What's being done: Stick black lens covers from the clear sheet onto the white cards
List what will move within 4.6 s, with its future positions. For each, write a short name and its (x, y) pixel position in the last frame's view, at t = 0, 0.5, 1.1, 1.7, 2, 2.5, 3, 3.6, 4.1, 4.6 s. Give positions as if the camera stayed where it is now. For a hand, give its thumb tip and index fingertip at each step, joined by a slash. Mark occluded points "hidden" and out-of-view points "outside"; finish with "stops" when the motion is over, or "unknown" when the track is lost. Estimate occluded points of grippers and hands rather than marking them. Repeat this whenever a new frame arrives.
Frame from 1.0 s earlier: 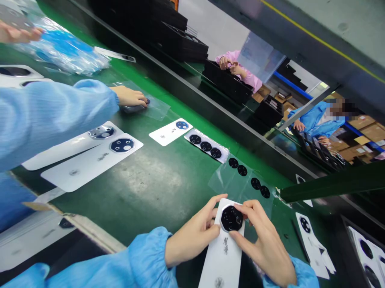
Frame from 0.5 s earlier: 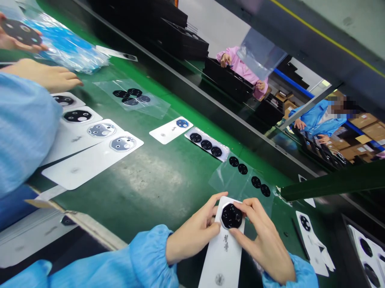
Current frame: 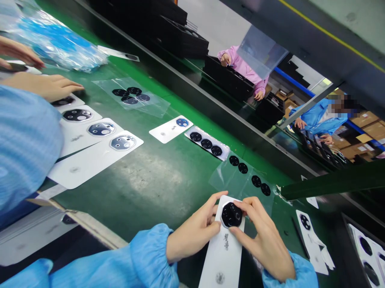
white phone-back card with printed characters: (224, 245) (225, 245) (225, 245) (225, 246) (225, 246) (226, 246) (226, 246) (226, 246) (222, 248) (217, 246)
left hand: (230, 224)/(229, 195) (229, 224)/(229, 195) (230, 224)/(229, 195) (230, 223)/(229, 193) (229, 223)/(229, 193) (231, 225)/(230, 194) (229, 225)/(229, 195) (230, 224)/(229, 195) (226, 223)/(227, 192) (225, 209)/(225, 190)

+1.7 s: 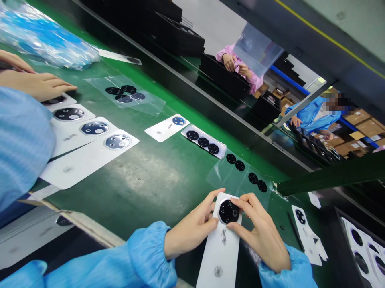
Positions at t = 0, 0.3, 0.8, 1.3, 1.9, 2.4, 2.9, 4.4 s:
white phone-back card with printed characters: (222, 241) (222, 241) (223, 241) (223, 241) (223, 241) (219, 243) (214, 241) (209, 241)
left hand: (226, 219)/(226, 190) (226, 219)/(226, 190) (227, 220)/(227, 191) (226, 220)/(226, 191) (226, 219)/(226, 191) (223, 218)/(224, 189) (221, 205)/(222, 187) (218, 203)/(220, 184)
right hand: (234, 221)/(231, 204) (234, 221)/(231, 204) (234, 223)/(231, 206) (235, 222)/(233, 204) (233, 222)/(231, 205) (232, 223)/(231, 207) (228, 219)/(230, 202) (235, 235)/(231, 213)

